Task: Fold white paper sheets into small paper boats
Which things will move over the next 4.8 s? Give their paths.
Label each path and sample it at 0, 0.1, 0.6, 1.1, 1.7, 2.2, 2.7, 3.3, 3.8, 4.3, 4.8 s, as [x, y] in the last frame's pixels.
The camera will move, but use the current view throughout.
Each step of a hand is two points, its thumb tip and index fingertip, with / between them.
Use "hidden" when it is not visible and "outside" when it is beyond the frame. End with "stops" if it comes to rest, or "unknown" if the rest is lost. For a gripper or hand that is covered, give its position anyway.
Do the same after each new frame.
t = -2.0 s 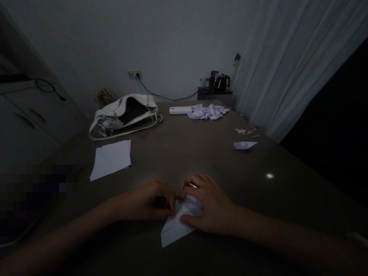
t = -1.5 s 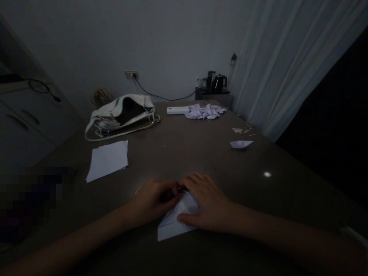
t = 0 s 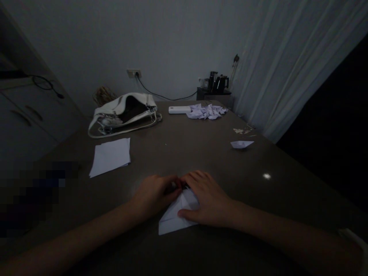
white origami paper sheet: [179, 210] [179, 210] [180, 209] [184, 192] [186, 192] [184, 197] [184, 199] stops
left hand: [178, 190]/[179, 189] [178, 194]/[178, 191] [159, 224]/[168, 205] [178, 201]/[179, 197] [174, 201]/[191, 195] [173, 201]/[188, 199] [177, 200]/[185, 199] [178, 200]/[187, 197] [177, 200]/[187, 197] [177, 200]/[187, 197] [173, 202]/[190, 198]
right hand: [179, 216]/[180, 187] [179, 217]/[180, 188] [179, 216]/[178, 189] [189, 180]/[194, 172] [193, 181]/[191, 178] [196, 191]/[190, 192] [197, 193]/[190, 194] [199, 195]/[193, 198] [198, 196]/[191, 199] [198, 196]/[196, 200] [199, 197]/[195, 200]

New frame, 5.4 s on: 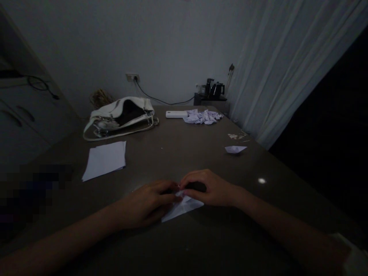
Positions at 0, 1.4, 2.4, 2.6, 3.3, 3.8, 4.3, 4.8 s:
left hand: [169, 205]/[184, 202] [168, 209]/[184, 210] [169, 208]/[184, 209] [169, 209]/[185, 210] [170, 208]/[185, 209] [167, 209]/[192, 209] stops
right hand: [185, 193]/[179, 192] [185, 190]/[187, 191] [201, 204]/[203, 207] [201, 206]/[200, 208] [198, 214]/[198, 205] [181, 189]/[184, 187] [188, 197]/[190, 196] [181, 188]/[185, 187]

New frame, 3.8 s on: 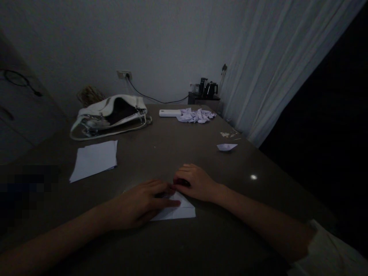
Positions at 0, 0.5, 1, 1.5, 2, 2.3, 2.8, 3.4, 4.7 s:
left hand: [160, 207]/[184, 205] [161, 207]/[184, 205] [160, 207]/[183, 206] [160, 208]/[183, 206] [159, 207]/[184, 205] [162, 210]/[183, 205] [167, 222]/[175, 200] [164, 215]/[169, 207] [161, 197]/[172, 198]
right hand: [174, 187]/[177, 185] [180, 195]/[182, 193] [174, 186]/[178, 185] [182, 190]/[183, 191] [183, 198]/[185, 196] [193, 207]/[191, 203] [188, 214]/[181, 205] [183, 219]/[182, 203] [179, 197]/[177, 198]

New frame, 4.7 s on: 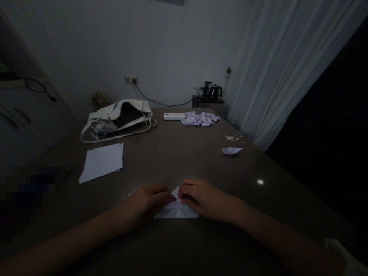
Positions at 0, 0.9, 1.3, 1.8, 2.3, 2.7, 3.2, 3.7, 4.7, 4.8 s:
white origami paper sheet: [177, 206] [177, 204] [177, 204] [174, 198] [176, 198] [177, 197] [175, 197] [170, 199] [174, 196] [174, 196]
left hand: [165, 201]/[175, 202] [167, 204]/[179, 203] [168, 207]/[178, 206] [168, 205]/[176, 199] [168, 205]/[177, 201] [168, 206]/[177, 199] [163, 203]/[174, 203] [156, 197]/[172, 192] [161, 199]/[172, 193] [160, 198]/[173, 193]
right hand: [183, 200]/[181, 202] [183, 197]/[184, 195] [189, 200]/[179, 204] [187, 200]/[176, 204] [194, 190]/[183, 197] [199, 183]/[192, 190] [188, 199]/[185, 202] [174, 218]/[172, 213] [165, 245]/[154, 227] [167, 239]/[155, 225]

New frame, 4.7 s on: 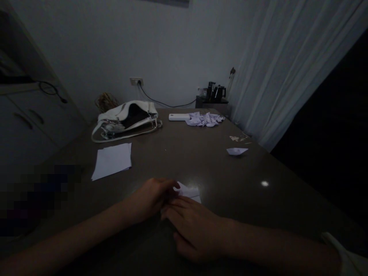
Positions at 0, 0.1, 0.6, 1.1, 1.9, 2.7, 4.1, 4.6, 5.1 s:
white origami paper sheet: [181, 194] [182, 194] [181, 198] [187, 203] [187, 207] [187, 209] [183, 196] [183, 194] [184, 186]
left hand: [169, 196]/[180, 191] [168, 196]/[180, 191] [175, 199]/[181, 200] [175, 211]/[189, 209] [169, 209]/[192, 210] [170, 211]/[185, 217] [172, 197]/[178, 196] [177, 201]/[178, 203] [175, 192]/[183, 188]
right hand: [174, 240]/[164, 223] [176, 234]/[165, 221] [191, 204]/[183, 199] [193, 182]/[193, 185] [191, 200]/[189, 202] [188, 202]/[187, 198] [196, 191]/[190, 197] [192, 200]/[189, 201] [189, 188]/[189, 181]

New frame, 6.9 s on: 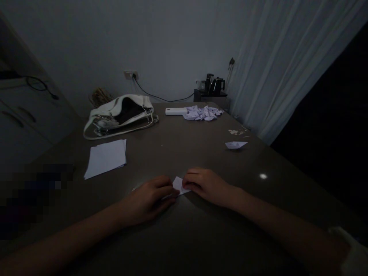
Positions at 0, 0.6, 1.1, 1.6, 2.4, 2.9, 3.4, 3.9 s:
white origami paper sheet: [179, 186] [178, 184] [177, 186] [179, 187] [173, 215] [174, 203] [176, 200] [180, 190]
left hand: [173, 198]/[178, 197] [170, 195]/[175, 192] [169, 191]/[170, 190] [173, 185]/[171, 196] [179, 200]/[169, 215] [177, 191]/[172, 211] [179, 194]/[169, 211] [177, 187]/[166, 207]
right hand: [186, 186]/[184, 188] [187, 190]/[185, 191] [183, 189]/[182, 188] [184, 174]/[185, 180] [176, 192]/[181, 199] [182, 177]/[187, 188] [179, 184]/[183, 187] [185, 172]/[191, 181]

